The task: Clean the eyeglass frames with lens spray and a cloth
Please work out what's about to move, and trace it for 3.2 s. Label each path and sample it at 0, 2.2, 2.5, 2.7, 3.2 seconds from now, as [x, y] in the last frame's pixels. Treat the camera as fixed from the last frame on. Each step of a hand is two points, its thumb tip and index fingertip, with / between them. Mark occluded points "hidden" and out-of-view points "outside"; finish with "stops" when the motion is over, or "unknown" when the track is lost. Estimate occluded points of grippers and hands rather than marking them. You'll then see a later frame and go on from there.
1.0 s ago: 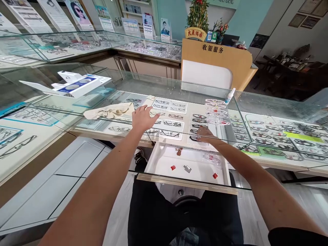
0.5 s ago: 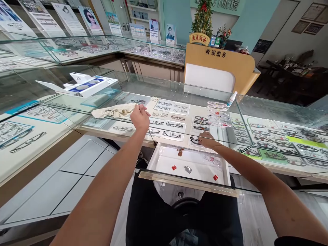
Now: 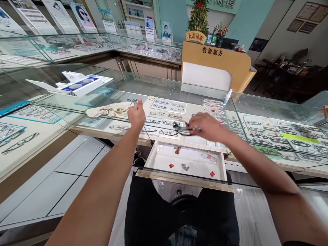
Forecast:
black thick-rimmed glasses: [186, 128] [192, 117] stops
black glasses with orange tag: hidden hidden hidden [192, 157] [188, 99]

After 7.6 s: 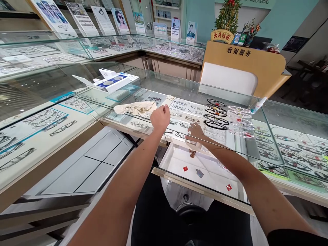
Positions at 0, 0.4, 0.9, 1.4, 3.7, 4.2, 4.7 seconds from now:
thin dark-rimmed glasses: [183, 136] [183, 132] [188, 155] [186, 111] [189, 113] stops
thin pinkish metal glasses: hidden hidden hidden hidden hidden [192, 160] [193, 99]
right hand: [186, 137]/[188, 132] [185, 133]/[187, 134] [190, 155]/[191, 157] [192, 113]/[192, 114] unknown

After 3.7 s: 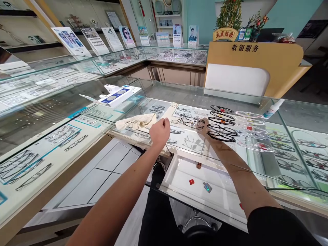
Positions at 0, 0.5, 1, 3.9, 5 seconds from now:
thin pinkish metal glasses: hidden [197, 181] [195, 108] stops

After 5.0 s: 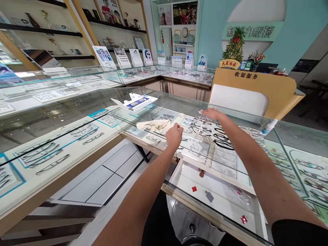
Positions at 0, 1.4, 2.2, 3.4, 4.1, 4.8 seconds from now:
white wooden drawer: [214, 195] [219, 192] [217, 177] hidden hidden hidden
left hand: [179, 127]/[180, 130] [185, 129]/[181, 125] [186, 129]/[181, 123] [184, 129]/[178, 124] [186, 131]/[182, 126] [187, 131]/[184, 125]

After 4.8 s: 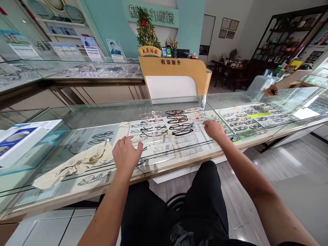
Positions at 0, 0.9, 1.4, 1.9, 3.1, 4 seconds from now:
clear pink glasses with red tag: [203, 126] [203, 126] [199, 122] [190, 106] [160, 104] [168, 96]
left hand: [139, 140]/[132, 136] [168, 136]/[169, 134] [179, 127]/[180, 129] [166, 107]/[166, 109] [162, 107]/[160, 109] [147, 102]/[143, 103]
right hand: [206, 126]/[203, 125] [203, 123]/[201, 124] [202, 122]/[200, 123] [193, 110]/[189, 108] [165, 106]/[164, 106] [170, 103]/[172, 104]

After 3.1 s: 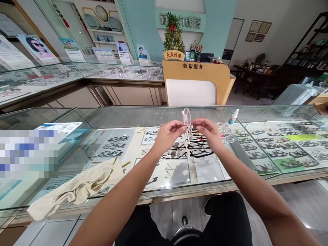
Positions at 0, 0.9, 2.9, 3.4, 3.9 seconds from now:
small white spray bottle: [233, 118] [233, 118] hidden [164, 112] [163, 118]
clear pink glasses with red tag: [187, 123] [200, 114] [283, 99] [225, 103] [193, 109]
left hand: [190, 127]/[185, 128] [170, 117]/[166, 118] unknown
right hand: [194, 127]/[191, 124] [201, 124]/[202, 124] [257, 102]/[255, 106] [210, 112]/[213, 116] [186, 121]/[192, 124]

